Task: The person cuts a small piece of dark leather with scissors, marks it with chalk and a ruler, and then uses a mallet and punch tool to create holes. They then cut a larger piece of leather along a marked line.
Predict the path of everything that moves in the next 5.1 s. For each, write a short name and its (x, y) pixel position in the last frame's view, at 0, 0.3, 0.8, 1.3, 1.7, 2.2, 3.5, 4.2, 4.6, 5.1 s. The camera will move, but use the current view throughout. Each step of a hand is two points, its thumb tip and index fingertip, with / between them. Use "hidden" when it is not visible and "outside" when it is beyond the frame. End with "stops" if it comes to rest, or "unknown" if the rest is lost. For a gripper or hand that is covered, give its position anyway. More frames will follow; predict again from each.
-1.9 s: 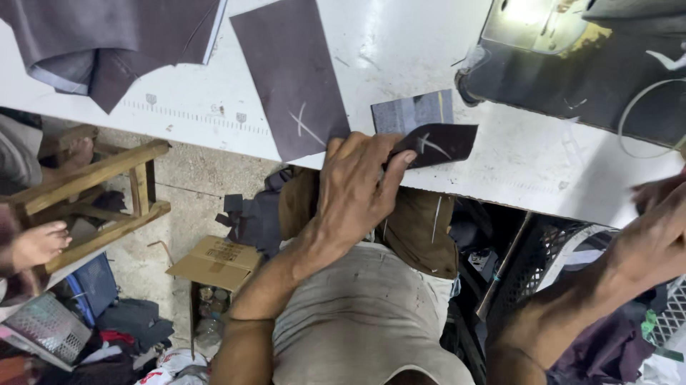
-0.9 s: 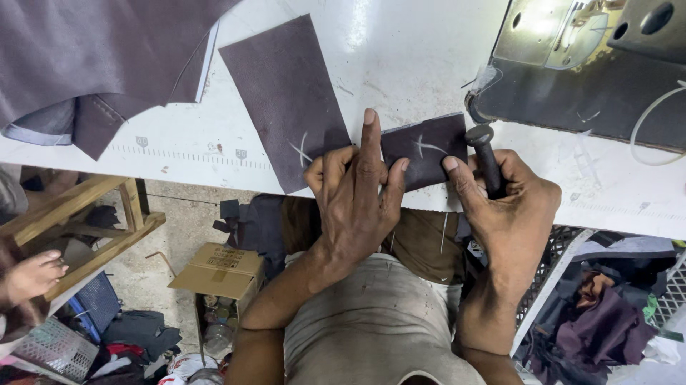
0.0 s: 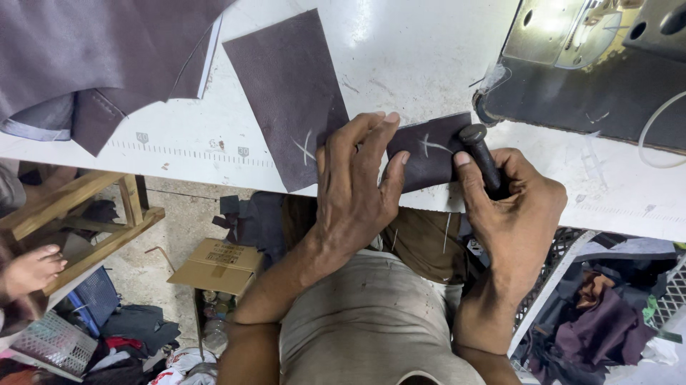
small chalk-marked leather piece: (427, 151) (437, 148) (444, 160) (439, 162) (453, 165) (441, 168) (458, 273) (430, 268) (429, 281) (418, 275)
black metal mallet: (482, 159) (481, 155) (584, 265) (487, 231) (449, 237) (541, 270) (656, 117) stops
red-handled scissors: hidden hidden outside outside outside outside outside (683, 229) (496, 296) (482, 284)
left hand: (404, 154)/(392, 117) (405, 157)/(423, 132) (398, 161)/(433, 143) (404, 160)/(436, 142) (401, 159)/(440, 153) (428, 187)/(436, 151) (472, 270)/(476, 255) (445, 259)/(451, 244) (445, 269)/(453, 258) (441, 265)/(447, 256)
right hand: (464, 158)/(476, 166) (461, 158)/(478, 172) (551, 232)/(553, 224) (470, 235)/(469, 226) (444, 243)/(440, 240) (452, 239)/(452, 230) (494, 277)/(512, 257) (645, 248)/(647, 255) (475, 325)/(517, 307) (466, 315)/(501, 298)

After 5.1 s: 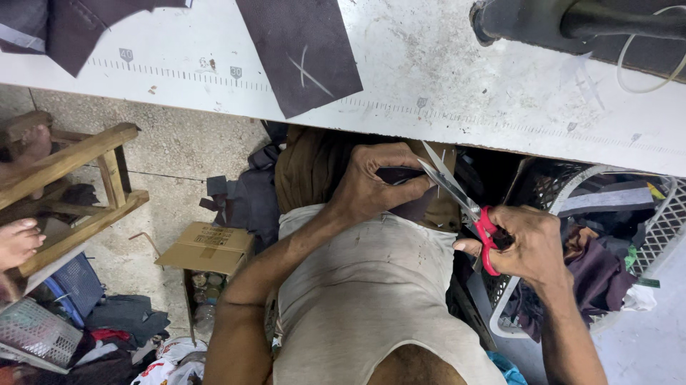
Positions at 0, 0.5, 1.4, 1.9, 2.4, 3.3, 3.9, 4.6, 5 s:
small chalk-marked leather piece: (407, 195) (412, 144) (351, 123) (341, 128) (346, 140) outside stops
small chalk-marked leather piece: (300, 51) (300, 51) (300, 51) (300, 51) (300, 51) (300, 51) (300, 51) (333, 20) outside
black metal mallet: (627, 24) (627, 24) (627, 24) (627, 24) (627, 24) (627, 24) (627, 24) (516, 90) outside
red-handled scissors: (472, 212) (481, 188) (416, 86) (432, 142) (429, 150) (645, 144) outside outside outside
left hand: (430, 185)/(436, 175) (414, 128)/(417, 114) (369, 128)/(365, 95) (351, 108)/(357, 91) (363, 128)/(372, 109) unknown
right hand: (458, 250)/(491, 231) (451, 231)/(464, 219) (378, 133)/(404, 125) (414, 192)/(462, 151) (418, 199)/(452, 160) (609, 183)/(614, 201) (659, 70)/outside (501, 75)/(499, 50) outside

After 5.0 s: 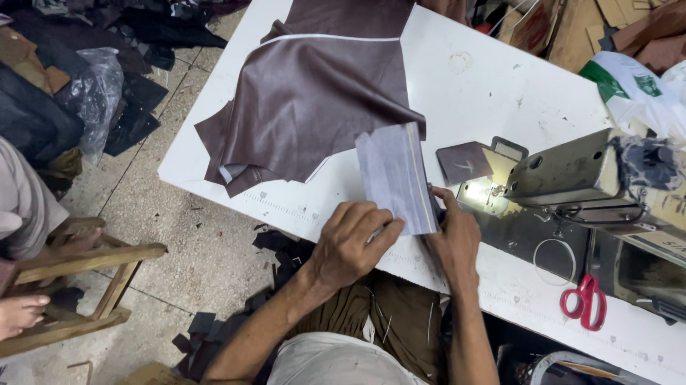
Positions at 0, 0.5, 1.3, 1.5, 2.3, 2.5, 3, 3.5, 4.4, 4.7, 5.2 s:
small chalk-marked leather piece: (397, 180) (396, 221) (396, 213) (397, 213) (396, 215) (397, 216) (401, 218) (399, 224) (387, 227) (385, 225) (399, 226)
black metal mallet: (434, 199) (427, 246) (428, 230) (430, 229) (424, 231) (423, 232) (425, 234) (425, 240) (370, 245) (389, 246) (492, 246)
left hand: (387, 227)/(393, 220) (398, 260)/(398, 247) (384, 222)/(371, 222) (384, 220)/(371, 221) (381, 221)/(365, 200) (382, 223)/(376, 185) (372, 227)/(399, 213) (369, 232)/(401, 218) (377, 218)/(410, 200) (374, 224)/(404, 209) (395, 232)/(394, 202)
right hand: (426, 211)/(436, 190) (422, 261)/(419, 234) (413, 226)/(420, 240) (416, 226)/(421, 240) (411, 229)/(419, 240) (410, 230)/(419, 242) (417, 233)/(422, 237) (427, 243)/(428, 240) (376, 249)/(374, 244) (389, 254)/(391, 247) (478, 238)/(482, 238)

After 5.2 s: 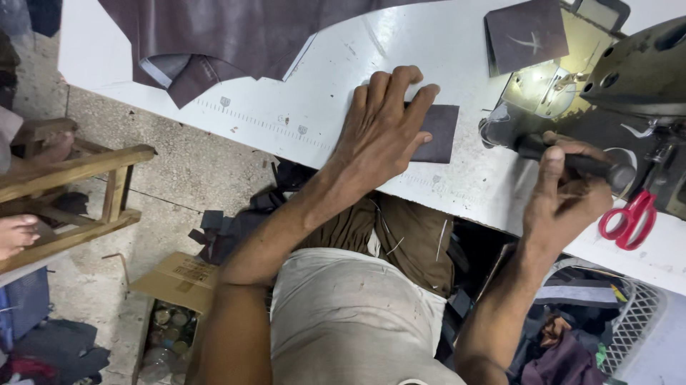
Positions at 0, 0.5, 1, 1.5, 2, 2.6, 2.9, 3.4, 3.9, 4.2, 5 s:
small chalk-marked leather piece: (434, 134) (430, 126) (418, 179) (390, 224) (394, 239) (387, 249) (399, 251) (391, 245) (386, 247) (382, 244) (376, 216)
black metal mallet: (573, 161) (464, 168) (574, 142) stops
red-handled scissors: (636, 209) (636, 209) (636, 209) (636, 209) (598, 245) (556, 286) (454, 269) (440, 258) (435, 254) (432, 251) (452, 197)
left hand: (426, 140)/(429, 97) (425, 135)/(431, 86) (413, 177)/(405, 167) (409, 224)/(411, 201) (410, 227)/(412, 216) (409, 237)/(411, 230) (419, 248)/(428, 235) (411, 239)/(416, 227) (398, 238)/(406, 223) (399, 242)/(407, 224) (387, 217)/(384, 180)
right hand: (548, 147)/(553, 146) (461, 167)/(465, 161) (519, 184)/(570, 167) (419, 219)/(423, 217) (606, 244)/(602, 251) (519, 291)/(526, 299) (434, 299)/(469, 281) (429, 271)/(452, 267) (414, 286)/(450, 262) (415, 279)/(451, 262) (400, 215)/(417, 210)

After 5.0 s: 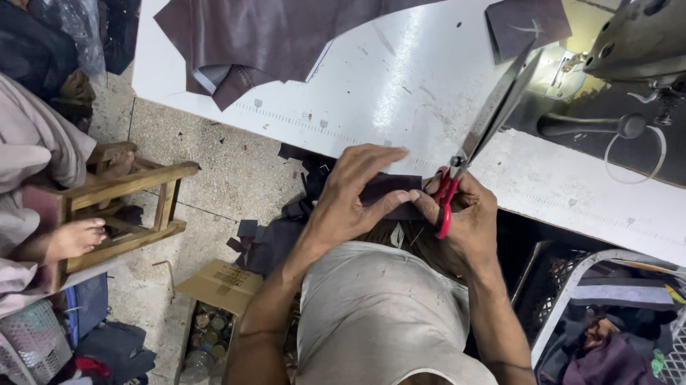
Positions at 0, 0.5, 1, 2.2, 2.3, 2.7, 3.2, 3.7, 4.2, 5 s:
small chalk-marked leather piece: (527, 26) (527, 26) (527, 26) (570, 49) (566, 60) (587, 226) outside hidden hidden hidden
small chalk-marked leather piece: (392, 196) (385, 192) (389, 199) (578, 5) (571, 16) (565, 200) outside hidden hidden hidden
red-handled scissors: (459, 166) (453, 211) (447, 215) outside outside outside stops
large brown leather panel: (268, 37) (268, 37) (268, 37) (268, 37) (268, 37) (268, 37) (268, 37) (268, 37) (268, 37) outside
left hand: (402, 194)/(398, 159) (402, 180)/(408, 169) (405, 190)/(415, 175) (560, 40)/(546, 6) (559, 51)/(542, 27) (556, 220)/(561, 169) (515, 154)/(516, 78) (545, 274)/(570, 229) (445, 170)/(437, 126) (334, 33)/(331, 29)
right hand: (416, 195)/(432, 191) (433, 240)/(468, 221) (433, 244)/(467, 232) (665, 212)/outside (680, 206)/outside (519, 221)/(525, 217) outside outside (556, 209)/(562, 196) outside

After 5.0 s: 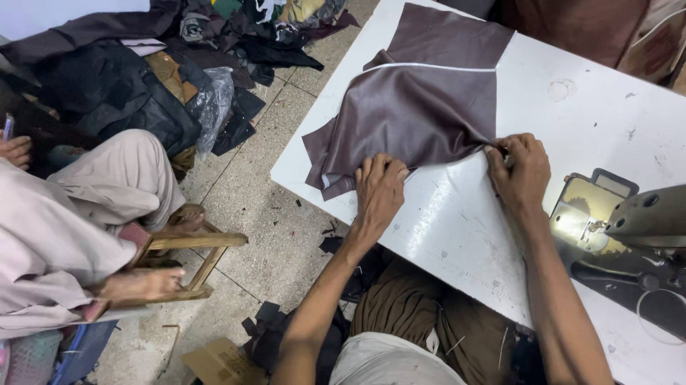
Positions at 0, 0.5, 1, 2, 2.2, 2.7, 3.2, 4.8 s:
large brown leather panel: (413, 120) (438, 172) (439, 202) (474, 238) (471, 242) (491, 246) (471, 255) (456, 236)
large brown leather panel: (445, 40) (445, 40) (445, 40) (445, 40) (503, 97) (580, 109) (557, 166) (524, 151)
left hand: (405, 172)/(402, 168) (391, 195)/(386, 187) (371, 174)/(349, 151) (378, 160)/(358, 144) (375, 137)/(352, 120) (490, 84)/(494, 70) (420, 123)/(429, 113) (447, 81)/(429, 55)
right hand: (488, 151)/(498, 145) (512, 233)/(521, 220) (518, 233)/(528, 231) (577, 336)/(594, 328) (575, 335)/(588, 330) (540, 303)/(545, 291) (606, 202)/(562, 171) (519, 330)/(524, 331)

